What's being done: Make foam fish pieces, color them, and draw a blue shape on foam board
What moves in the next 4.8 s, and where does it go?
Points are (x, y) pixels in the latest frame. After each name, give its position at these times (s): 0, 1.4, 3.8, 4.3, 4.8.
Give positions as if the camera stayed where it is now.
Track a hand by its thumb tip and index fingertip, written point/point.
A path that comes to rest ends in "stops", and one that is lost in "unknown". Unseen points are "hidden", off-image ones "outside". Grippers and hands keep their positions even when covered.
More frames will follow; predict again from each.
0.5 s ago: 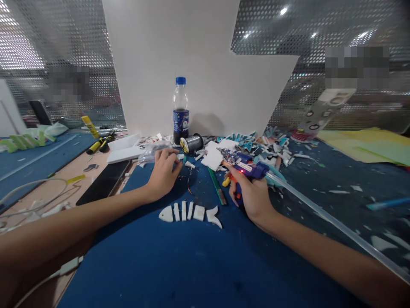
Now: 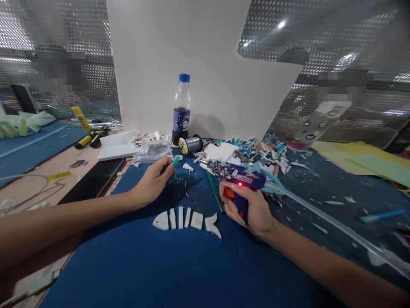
blue hot glue gun: (240, 178) (231, 176) hidden hidden (228, 178)
left hand: (175, 164)/(172, 173) (178, 161)/(176, 163) stops
right hand: (228, 181)/(224, 196) (220, 181)/(227, 205) unknown

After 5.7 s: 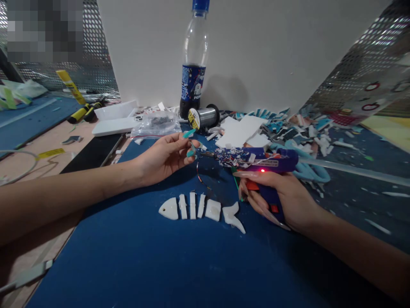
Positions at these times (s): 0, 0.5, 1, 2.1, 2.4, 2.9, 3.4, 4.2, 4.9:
left hand: (188, 139)/(189, 140) (189, 141)/(190, 142) (189, 140)/(189, 143) (185, 136)/(189, 134) (186, 137)/(188, 137) (188, 139)/(190, 138) (191, 142)/(195, 141) (192, 136)/(183, 143) (184, 142)/(176, 152)
right hand: (242, 169)/(263, 205) (241, 169)/(256, 203) (242, 169)/(264, 208) (241, 170)/(258, 205) (243, 169)/(258, 205) (242, 169)/(259, 205) (242, 168)/(259, 204) (245, 169)/(266, 202) (246, 168)/(254, 200)

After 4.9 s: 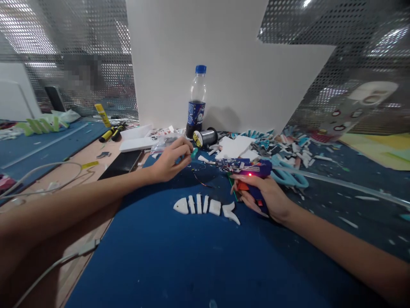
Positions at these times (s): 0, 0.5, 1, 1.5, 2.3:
left hand: (192, 156)/(187, 163) (192, 151)/(184, 157) (195, 155)/(188, 157) (195, 167)/(195, 153) (194, 156)/(192, 153)
right hand: (236, 174)/(243, 196) (235, 174)/(248, 199) (236, 173)/(250, 198) (236, 174)/(252, 198) (236, 172)/(254, 199)

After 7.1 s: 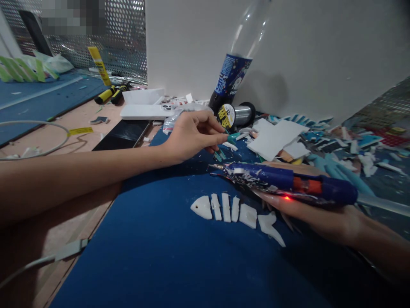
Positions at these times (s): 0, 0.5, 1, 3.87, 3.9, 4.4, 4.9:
blue hot glue gun: (288, 183) (288, 183) (288, 184) (288, 184) (288, 183) (326, 178) (404, 151)
thin red and black wire: hidden hidden hidden hidden hidden (227, 178) (217, 177)
right hand: (258, 188)/(265, 193) (257, 190)/(260, 192) (256, 190)/(266, 196) (257, 188)/(267, 192) (257, 189)/(267, 193) (272, 176)/(282, 185) (331, 157)/(357, 175)

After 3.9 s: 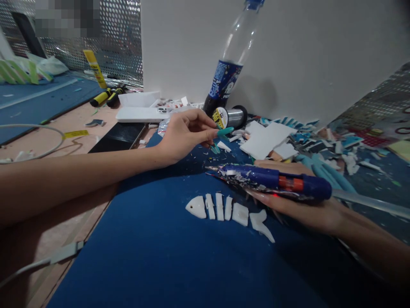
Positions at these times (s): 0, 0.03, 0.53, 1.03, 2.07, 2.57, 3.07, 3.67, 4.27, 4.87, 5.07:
blue hot glue gun: (274, 181) (274, 181) (305, 175) (344, 150) (300, 183) outside (403, 213) outside stops
thin red and black wire: hidden hidden (221, 178) (211, 177) (217, 180) (217, 182) (219, 180) (217, 179) (216, 172) (214, 179) (219, 174)
left hand: (220, 132)/(214, 129) (220, 132)/(214, 129) (220, 135)/(215, 130) (220, 136)/(215, 131) (219, 141)/(217, 134) (220, 141)/(216, 135) (220, 139)/(216, 134) (220, 135)/(215, 131) (219, 131)/(214, 126) (221, 135)/(217, 129) (227, 126)/(221, 120)
right hand: (248, 187)/(257, 190) (248, 188)/(258, 191) (261, 175)/(271, 183) (312, 156)/(335, 172) (309, 192)/(326, 178) (394, 233)/outside outside (258, 156)/(238, 154) (246, 137)/(234, 137) (299, 103)/(302, 140) (274, 111)/(247, 127)

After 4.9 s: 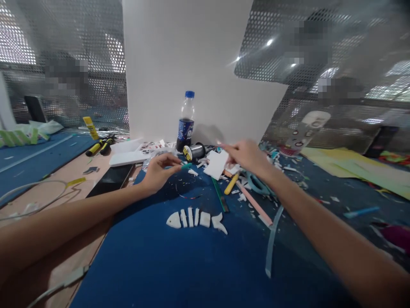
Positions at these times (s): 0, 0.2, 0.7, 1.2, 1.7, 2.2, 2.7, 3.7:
thin red and black wire: (183, 196) (184, 192) hidden hidden hidden (201, 170) (200, 170) (196, 174)
left hand: (183, 166)/(180, 163) (184, 161)/(180, 158) (188, 159)/(183, 154) (184, 153)/(179, 151) (187, 166)/(182, 164) (191, 170)/(182, 167) (192, 168)/(189, 171) (191, 173)/(185, 185)
right hand: (219, 144)/(229, 162) (205, 151)/(199, 158) (187, 205)/(179, 184) (191, 188)/(201, 196) (204, 166)/(212, 184) (200, 168)/(209, 185) (200, 169)/(212, 183) (197, 170)/(200, 188)

